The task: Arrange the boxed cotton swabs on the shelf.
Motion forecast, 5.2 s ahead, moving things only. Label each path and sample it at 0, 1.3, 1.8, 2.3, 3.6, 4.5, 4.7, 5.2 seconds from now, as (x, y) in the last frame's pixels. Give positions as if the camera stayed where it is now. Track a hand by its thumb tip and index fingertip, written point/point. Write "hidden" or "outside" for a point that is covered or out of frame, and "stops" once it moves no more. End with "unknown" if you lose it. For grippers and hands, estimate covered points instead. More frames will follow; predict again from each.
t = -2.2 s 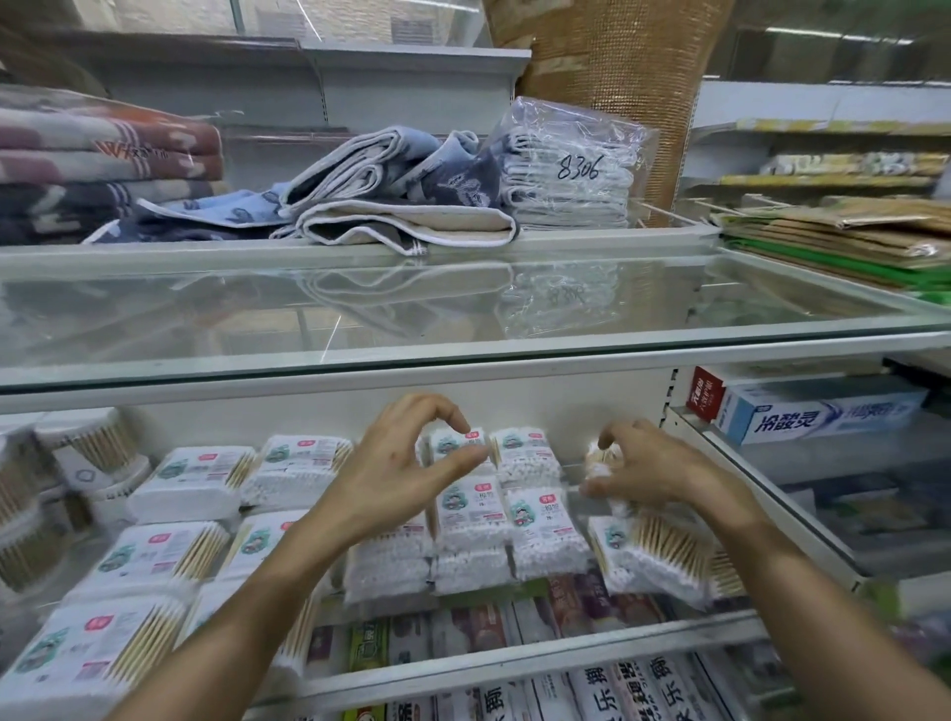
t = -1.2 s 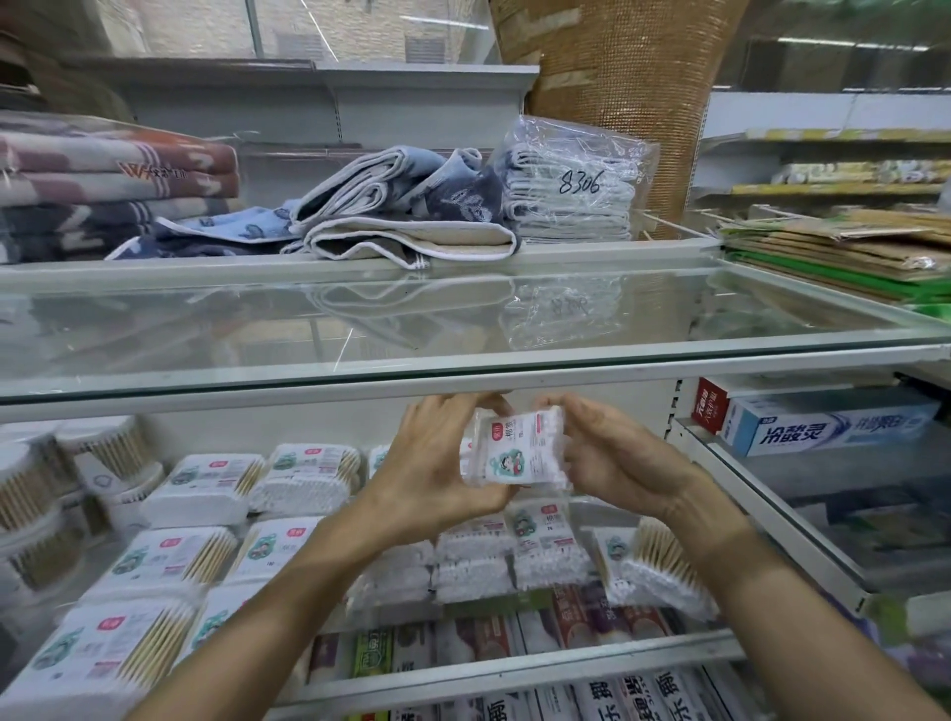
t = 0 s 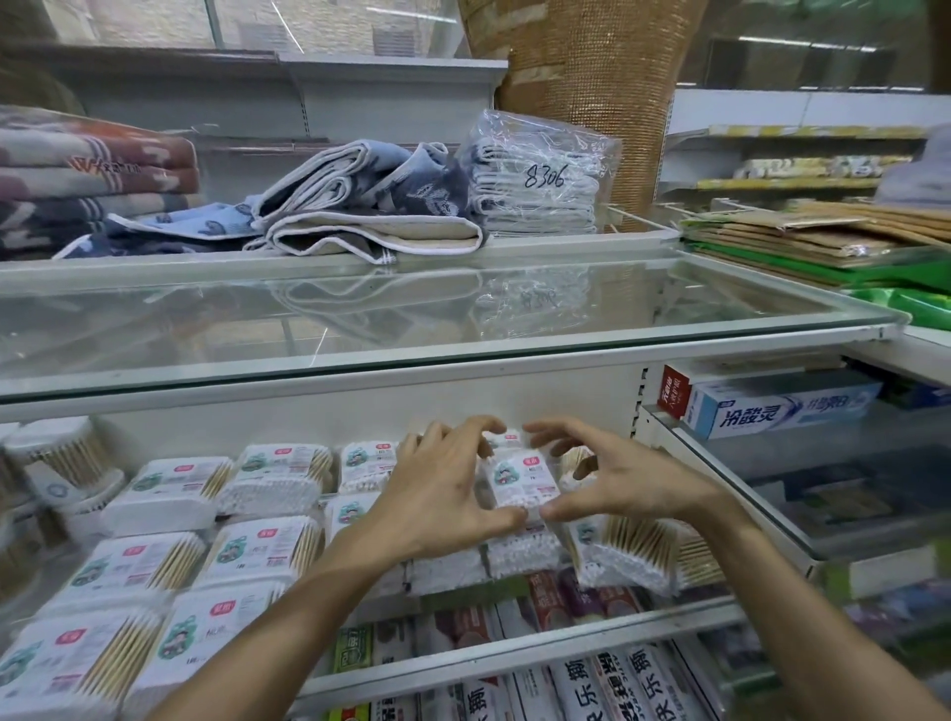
small cotton swab pack: (576, 467) (541, 419) (467, 425) (438, 409) (429, 448) stops
small cotton swab pack: (636, 550) (636, 550) (636, 550) (636, 550) (636, 550) (547, 435) (507, 438) (417, 407)
left hand: (531, 512)/(506, 421) (492, 453)/(489, 393) (454, 413)/(443, 392) (443, 414)/(423, 400) (481, 435)/(484, 411) (528, 474)/(545, 379) (493, 478)/(511, 385) (424, 438)/(409, 398)
right hand: (541, 512)/(521, 427) (553, 398)/(535, 424) (500, 449)/(507, 387) (460, 443)/(467, 373) (531, 464)/(532, 430) (574, 399)/(555, 429) (540, 389)/(511, 419) (443, 422)/(457, 398)

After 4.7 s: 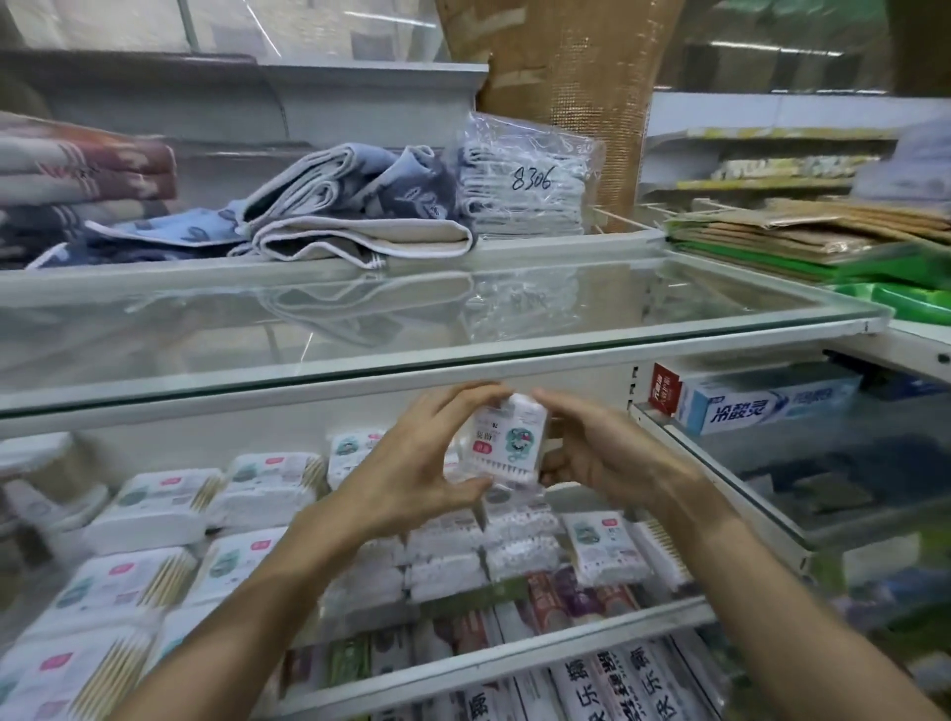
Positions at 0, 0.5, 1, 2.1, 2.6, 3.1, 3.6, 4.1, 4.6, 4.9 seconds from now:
small cotton swab pack: (505, 440) (417, 411) (413, 414) (423, 448) (435, 448) stops
small cotton swab pack: (603, 547) (603, 547) (603, 547) (603, 547) (603, 547) (604, 527) (506, 428) (474, 425) (497, 433) (501, 437)
left hand: (492, 480)/(507, 387) (421, 443)/(405, 402) (406, 420)/(398, 410) (423, 461)/(426, 432) (438, 426)/(435, 399) (486, 408)/(491, 385) (491, 402)/(481, 415) (450, 391)/(456, 414) (487, 453)/(483, 425) (492, 448)/(483, 424)
right hand: (536, 390)/(508, 420) (441, 425)/(453, 401) (441, 428)/(440, 427) (433, 466)/(430, 423) (537, 475)/(525, 415) (618, 570)/(571, 493) (517, 466)/(489, 372) (500, 462)/(481, 367) (510, 452)/(500, 404) (516, 439)/(511, 404)

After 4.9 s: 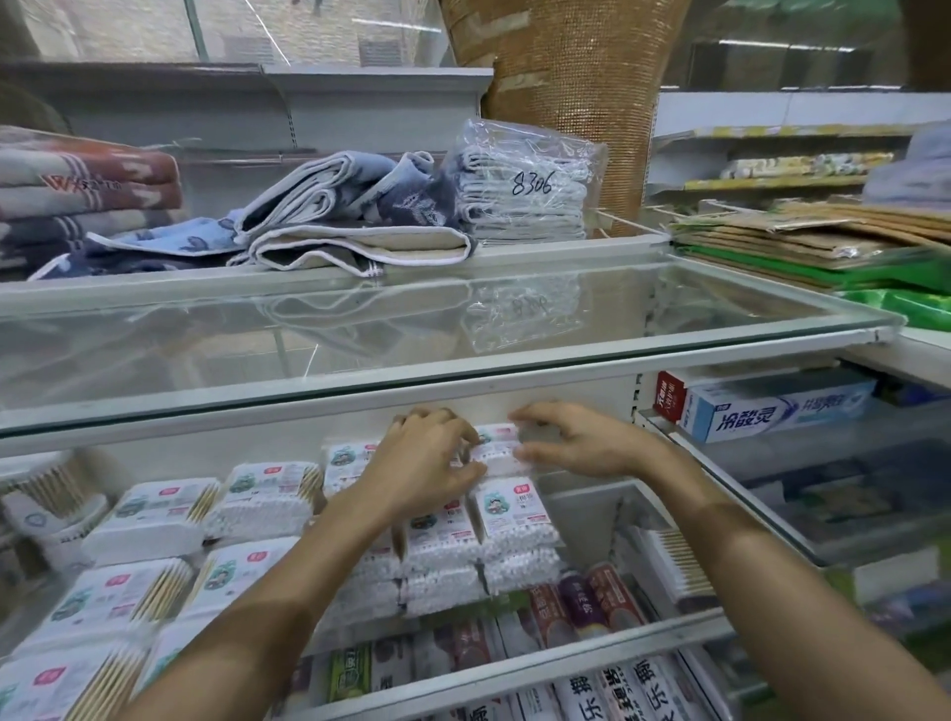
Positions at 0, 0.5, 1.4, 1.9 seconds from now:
small cotton swab pack: (676, 565) (687, 581) (476, 489) (322, 518)
left hand: (490, 457)/(482, 432) (523, 428)/(521, 404) (509, 510)/(503, 411) (366, 542)/(363, 437)
right hand: (515, 448)/(510, 411) (679, 581)/(612, 496) (532, 450)/(498, 434) (389, 531)/(376, 433)

